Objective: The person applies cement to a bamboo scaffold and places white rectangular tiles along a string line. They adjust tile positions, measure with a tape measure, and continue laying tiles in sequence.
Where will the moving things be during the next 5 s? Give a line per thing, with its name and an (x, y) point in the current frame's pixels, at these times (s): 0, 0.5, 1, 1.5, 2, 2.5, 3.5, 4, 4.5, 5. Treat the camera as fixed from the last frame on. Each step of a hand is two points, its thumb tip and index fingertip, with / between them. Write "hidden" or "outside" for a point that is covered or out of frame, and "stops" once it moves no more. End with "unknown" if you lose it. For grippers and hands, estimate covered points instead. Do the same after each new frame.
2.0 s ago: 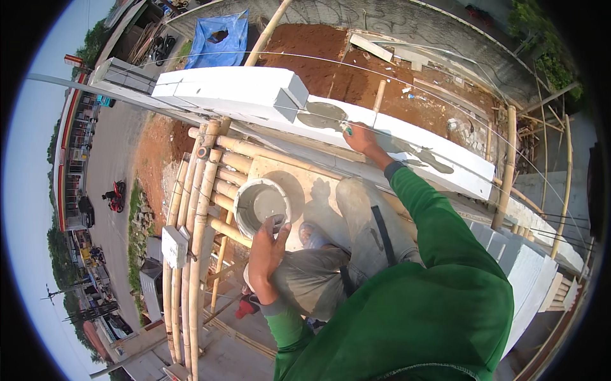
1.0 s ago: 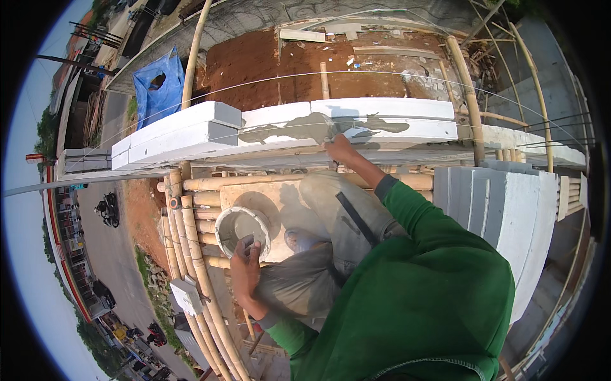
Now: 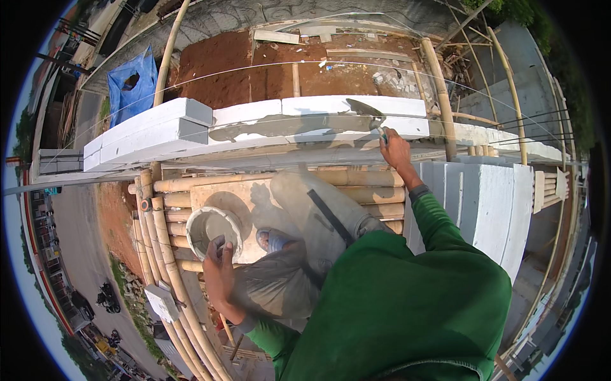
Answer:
green-handled trowel: (368, 113) (325, 114) (218, 219) (214, 230) (243, 114) (259, 105) (344, 107) (353, 104) (234, 170) (223, 236)
left hand: (227, 244)/(222, 240) (169, 278)/(171, 266) (229, 250)/(221, 248) (221, 253)/(217, 249) (175, 282)/(171, 274) (190, 216)/(185, 209) (182, 218)/(179, 208) (179, 222)/(177, 211) (161, 298)/(157, 286) (172, 313)/(173, 301)
right hand: (382, 140)/(385, 130) (339, 130)/(336, 136) (237, 218)/(240, 211) (234, 226)/(242, 226) (255, 125)/(263, 117) (272, 117)/(280, 118) (363, 125)/(365, 117) (367, 127)/(372, 121) (255, 173)/(260, 179) (240, 237)/(242, 233)

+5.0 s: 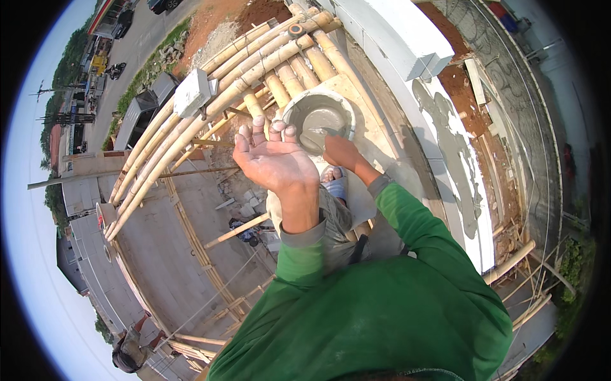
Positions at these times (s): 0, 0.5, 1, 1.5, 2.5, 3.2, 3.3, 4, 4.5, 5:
green-handled trowel: (319, 132) (346, 125) (443, 94) (442, 102) (470, 225) (429, 126) (421, 107) (416, 95) (449, 168) (461, 233)
left hand: (235, 136)/(249, 128) (240, 114)/(251, 105) (273, 99)/(282, 95) (289, 86)/(298, 82) (293, 80)/(306, 80) (289, 91)/(301, 90) (289, 90)/(300, 90) (297, 91)/(309, 90) (298, 83)/(310, 85) (303, 77)/(314, 79)
right hand: (328, 151)/(331, 150) (358, 157)/(356, 150) (434, 111)/(437, 114) (427, 102)/(424, 105) (461, 228)/(457, 229) (423, 129)/(414, 131) (412, 111)/(404, 114) (396, 100)/(395, 103) (432, 169)/(429, 173) (446, 238)/(440, 235)

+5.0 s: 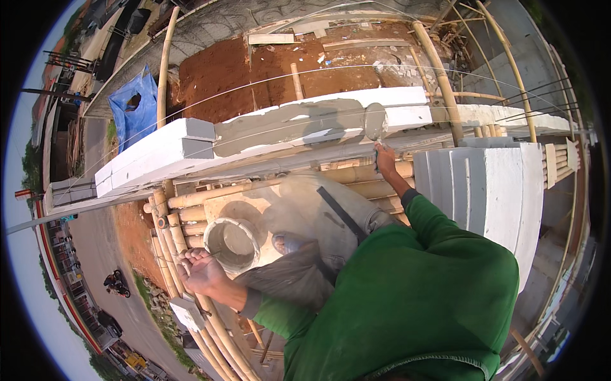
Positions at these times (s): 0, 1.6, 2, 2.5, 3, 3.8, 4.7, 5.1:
green-handled trowel: (375, 125) (234, 253) (224, 216) (211, 156) (216, 165) (218, 161) (200, 147) (220, 132)
left hand: (176, 264)/(179, 257) (183, 297)/(186, 293) (183, 294)/(186, 289) (185, 287)/(187, 280) stops
right hand: (376, 144)/(373, 149) (254, 255)/(257, 254) (253, 227)/(257, 224) (202, 191)/(206, 184) (202, 198)/(213, 191) (212, 183)/(219, 180) (187, 183)/(197, 174) (213, 161)/(223, 154)

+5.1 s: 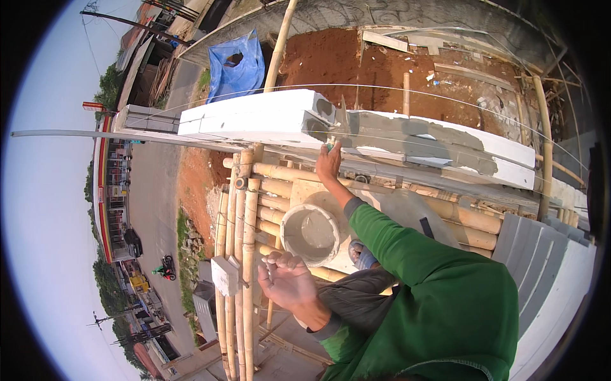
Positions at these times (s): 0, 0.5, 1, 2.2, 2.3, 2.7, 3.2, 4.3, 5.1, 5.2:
green-handled trowel: (342, 119) (340, 119) (315, 126) (322, 235) stops
white rectangular concrete block: (555, 295) (555, 295) (555, 295) (555, 295) (555, 295) (563, 315) (550, 296) (533, 279) (510, 269) (499, 273)
left hand: (259, 267)/(266, 260) (259, 265)/(265, 256) (258, 264)/(267, 256) (252, 234)/(259, 230) (250, 224)/(259, 220) (283, 167)/(293, 163) (530, 264)/(516, 252) (526, 292)/(502, 268) (491, 247)/(501, 252) (485, 246)/(500, 252)
right hand: (323, 145)/(334, 142) (324, 134)/(324, 138) (286, 161)/(303, 147) (380, 235)/(378, 227) (440, 205)/(438, 193) (557, 239)/(570, 232) (568, 278)/(568, 275) (556, 290)/(548, 286) (511, 316)/(546, 269) (509, 312)/(538, 264)

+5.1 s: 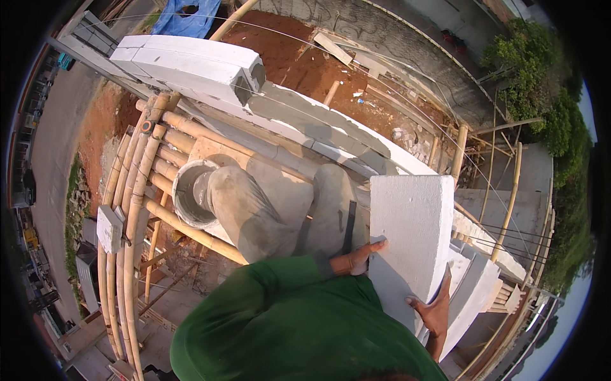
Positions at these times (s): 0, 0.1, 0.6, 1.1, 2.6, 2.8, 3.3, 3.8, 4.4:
white rectangular concrete block: (411, 246) (405, 244) (404, 193) (343, 110) (279, 105) (277, 103) (276, 99) (326, 130) (333, 129)
left hand: (383, 239)/(392, 247) (378, 236)/(391, 245) (347, 182)/(367, 181) (359, 144)/(372, 148) (369, 166)/(371, 154) (367, 168)/(367, 153) (296, 127)/(283, 109) (231, 107)/(253, 71) (229, 97)/(250, 71)
right hand: (408, 298)/(443, 263) (405, 294)/(434, 257) (431, 256)/(456, 194) (405, 162)/(409, 104) (320, 129)/(320, 93) (318, 127)/(316, 92) (312, 126)/(305, 94) (412, 175)/(418, 174) (376, 176)/(396, 158)

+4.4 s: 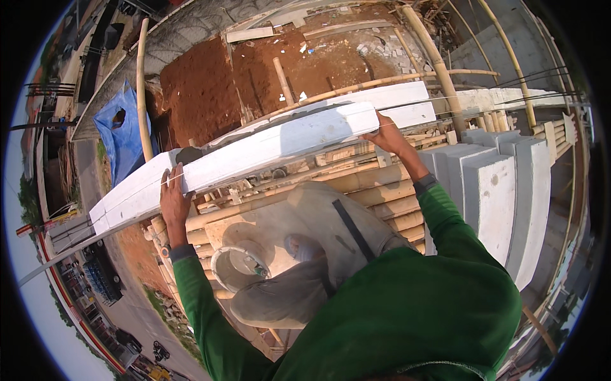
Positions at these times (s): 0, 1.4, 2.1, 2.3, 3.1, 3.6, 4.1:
left hand: (188, 194)/(179, 164) (192, 199)/(179, 168) (310, 159)/(309, 113) (308, 155)/(309, 113) stops
right hand: (361, 139)/(366, 105) (369, 148)/(366, 147) (350, 148)/(347, 146) (350, 147)/(347, 145) (350, 149)/(347, 143) (347, 156)/(345, 151) (369, 161)/(374, 164)

